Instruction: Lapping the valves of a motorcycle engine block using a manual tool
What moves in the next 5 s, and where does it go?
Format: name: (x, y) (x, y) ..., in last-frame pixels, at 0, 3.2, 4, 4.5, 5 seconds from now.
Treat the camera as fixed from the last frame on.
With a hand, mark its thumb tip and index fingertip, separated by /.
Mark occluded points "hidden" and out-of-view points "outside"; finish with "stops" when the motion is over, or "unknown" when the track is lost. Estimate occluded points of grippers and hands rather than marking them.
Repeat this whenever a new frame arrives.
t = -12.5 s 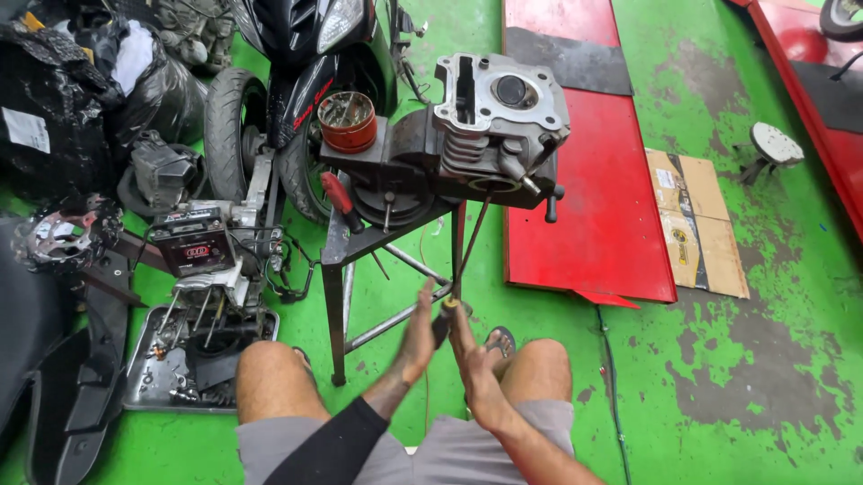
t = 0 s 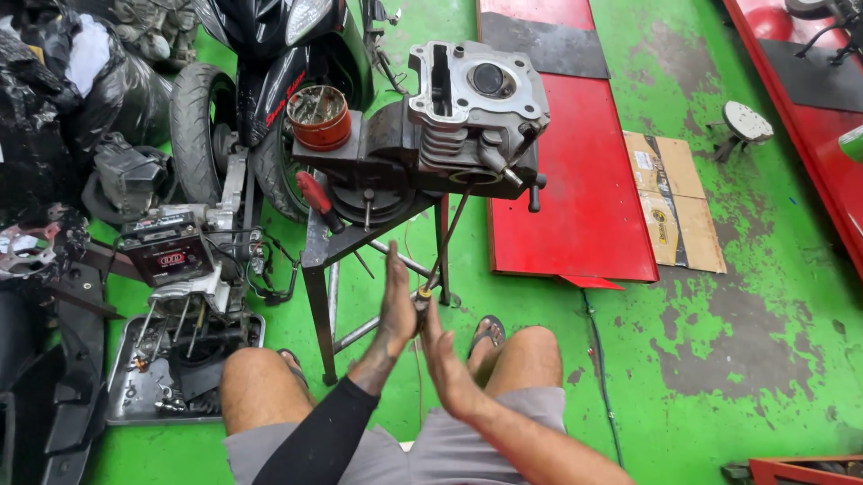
long lapping tool with yellow-black handle: (437, 264) (454, 270) (440, 262) (437, 269) (455, 275)
left hand: (403, 265)/(408, 248) (438, 311)/(425, 279) (411, 280)/(426, 261) (421, 301)/(409, 267) (455, 329)/(440, 289)
right hand: (455, 323)/(433, 297) (472, 298)/(452, 271) (481, 340)/(441, 298) (459, 314)/(444, 281) (478, 274)/(471, 246)

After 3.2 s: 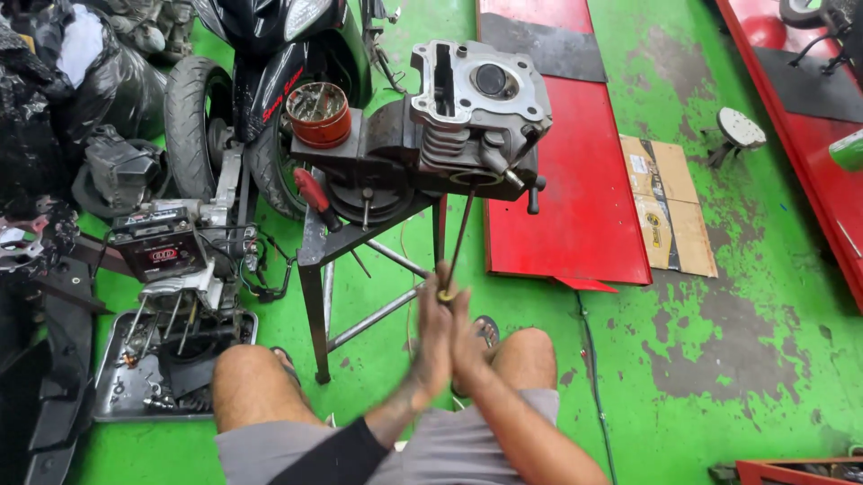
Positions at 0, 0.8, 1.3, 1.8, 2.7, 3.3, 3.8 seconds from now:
long lapping tool with yellow-black handle: (453, 264) (439, 256) (437, 263) (455, 269) (423, 268) (449, 266) (433, 273)
left hand: (437, 305)/(424, 272) (411, 273)/(425, 254) (421, 294)/(408, 260) (455, 324)/(439, 283) (401, 280)/(397, 251) (439, 320)/(431, 281) (418, 299)/(412, 263)
right hand: (471, 293)/(450, 265) (477, 335)/(439, 292) (459, 309)/(443, 275) (479, 269)/(471, 241) (447, 338)/(432, 293) (470, 292)/(462, 258) (455, 322)/(442, 284)

